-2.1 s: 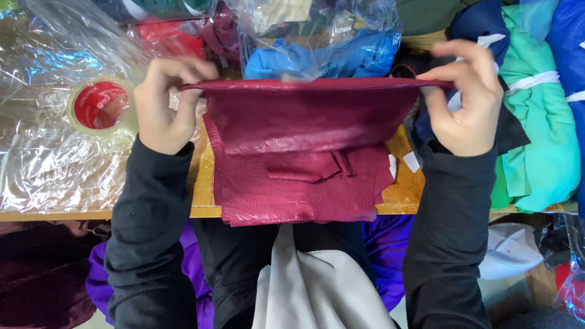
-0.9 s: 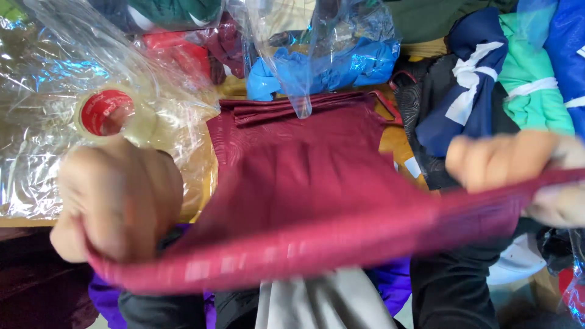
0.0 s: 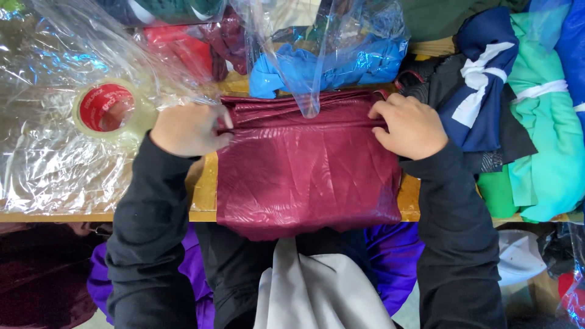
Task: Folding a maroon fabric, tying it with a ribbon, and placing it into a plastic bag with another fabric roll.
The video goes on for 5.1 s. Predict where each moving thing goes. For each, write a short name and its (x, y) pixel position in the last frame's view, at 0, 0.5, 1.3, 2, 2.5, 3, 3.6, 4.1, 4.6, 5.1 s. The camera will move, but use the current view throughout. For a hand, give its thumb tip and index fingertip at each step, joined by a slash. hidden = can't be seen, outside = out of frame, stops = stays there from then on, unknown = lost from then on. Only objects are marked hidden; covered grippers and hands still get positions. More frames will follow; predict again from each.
left hand: (229, 137)/(224, 126) (264, 140)/(259, 129) (271, 124)/(272, 119) (262, 110)/(256, 108) (265, 117)/(258, 121) (268, 125)/(264, 126) (267, 123)/(262, 121) (273, 127)/(266, 124) (262, 119)/(260, 111) (264, 126)/(260, 123)
right hand: (375, 127)/(374, 120) (347, 128)/(349, 126) (338, 104)/(344, 106) (337, 100)/(335, 93) (336, 100)/(336, 100) (337, 104)/(341, 106) (341, 108)/(343, 116) (340, 106)/(345, 113) (333, 103)/(337, 101) (334, 104)/(337, 99)

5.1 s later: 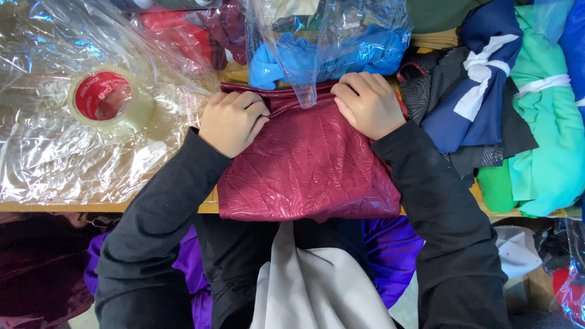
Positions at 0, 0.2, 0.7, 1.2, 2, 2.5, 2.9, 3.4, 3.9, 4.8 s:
left hand: (262, 118)/(258, 115) (264, 119)/(260, 117) (263, 118)/(257, 116) (262, 112)/(259, 112) (266, 118)/(262, 118) (265, 110)/(261, 110) (270, 110)/(262, 114) (268, 116)/(265, 117) (269, 117)/(266, 115) (262, 106)/(262, 103)
right hand: (334, 96)/(338, 91) (331, 101)/(332, 97) (337, 95)/(343, 94) (340, 98)/(340, 94) (337, 95)/(342, 98) (343, 93)/(344, 95) (342, 98)/(345, 105) (343, 95)/(336, 93) (340, 91)/(334, 87) (336, 93)/(336, 92)

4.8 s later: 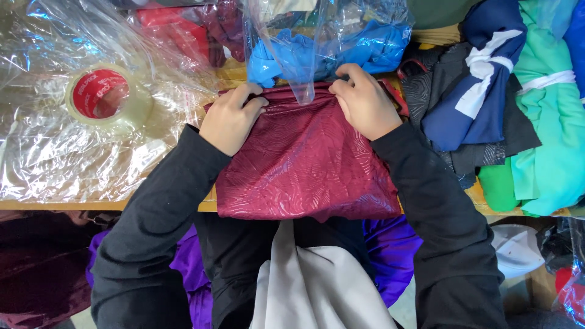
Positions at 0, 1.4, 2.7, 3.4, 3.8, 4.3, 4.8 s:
maroon patterned fabric: (307, 154) (306, 169) (309, 170) stops
left hand: (262, 105)/(262, 101) (263, 144)/(258, 136) (272, 155)/(270, 149) (270, 148)/(269, 129) (274, 180)/(271, 173) (269, 151)/(266, 142) (269, 141)/(268, 134)
right hand: (336, 91)/(337, 90) (357, 133)/(353, 127) (354, 127)/(354, 128) (354, 126)/(354, 128) (353, 137)/(354, 140) (355, 134)/(355, 134) (357, 129)/(353, 128)

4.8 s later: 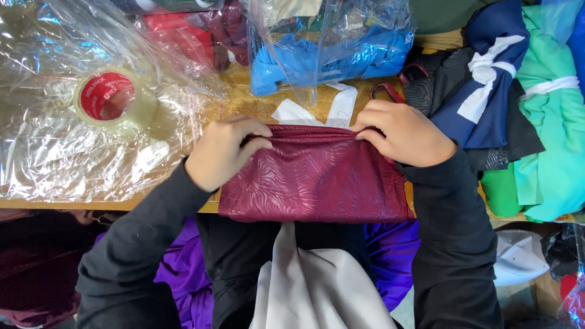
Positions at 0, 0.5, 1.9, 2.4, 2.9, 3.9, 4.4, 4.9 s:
maroon patterned fabric: (314, 174) (315, 171) (335, 135) (310, 149) (297, 140) (301, 155) (299, 158) (294, 144)
left hand: (272, 144)/(270, 137) (270, 140)/(266, 133) (214, 138)/(200, 122) (219, 78)/(204, 62) (250, 194)/(244, 183) (253, 216)/(258, 206) (251, 225)/(259, 215) (256, 169)/(257, 156)
right hand: (359, 132)/(356, 132) (358, 125)/(354, 122) (492, 115)/(482, 97) (472, 92)/(462, 75) (370, 174)/(362, 176) (331, 100)/(332, 95) (307, 139)/(298, 109) (331, 222)/(317, 154)

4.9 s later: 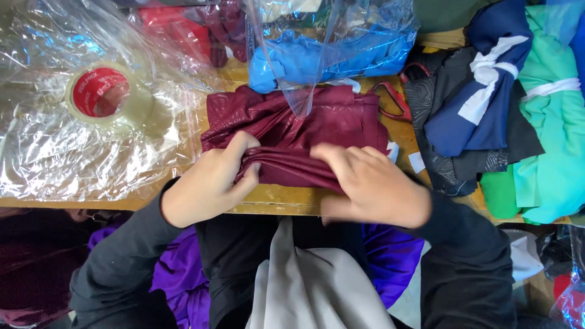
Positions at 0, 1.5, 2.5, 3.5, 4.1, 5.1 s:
maroon patterned fabric: (294, 142) (300, 126) (314, 143) (289, 178) (283, 166) (308, 159)
white fabric ribbon: (346, 85) (346, 85) (346, 85) (486, 61) (511, 60) (511, 60)
left hand: (255, 168)/(256, 154) (245, 105)/(252, 108) (265, 159)/(254, 141) (260, 210)/(262, 186) (265, 188)/(263, 163) (233, 148)/(238, 170)
right hand: (331, 222)/(317, 152) (390, 105)/(380, 109) (345, 137)/(352, 111) (542, 41)/(537, 46) (317, 232)/(314, 153) (376, 168)/(369, 160)

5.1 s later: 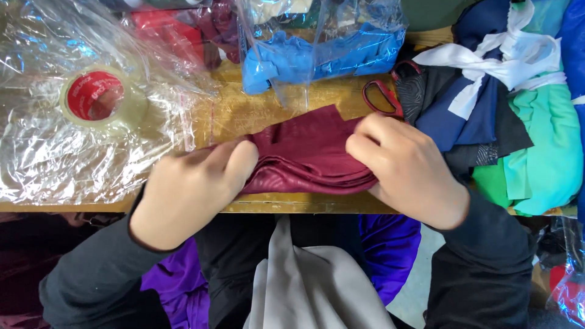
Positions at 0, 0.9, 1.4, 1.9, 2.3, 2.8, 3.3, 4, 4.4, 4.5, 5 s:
maroon patterned fabric: (302, 155) (290, 144) (292, 155) (293, 151) (294, 152) (292, 152) (297, 156) (297, 159) (298, 159) (299, 160) (302, 153)
left hand: (228, 146)/(233, 168) (260, 175)/(260, 182) (258, 229)/(260, 201) (260, 203)/(249, 181) (254, 198)/(257, 182) (260, 187)/(259, 172) (264, 136)/(265, 101) (256, 140)/(244, 129) (254, 121)/(249, 104) (259, 128)/(255, 104) (250, 122)/(248, 108)
right hand: (369, 163)/(362, 155) (344, 164)/(336, 167) (349, 200)/(333, 188) (349, 181)/(341, 175) (340, 176)/(334, 166) (325, 137)/(325, 99) (332, 141)/(340, 118) (369, 143)/(367, 140) (340, 121)/(347, 104) (339, 129)/(343, 107) (349, 125)/(348, 115)

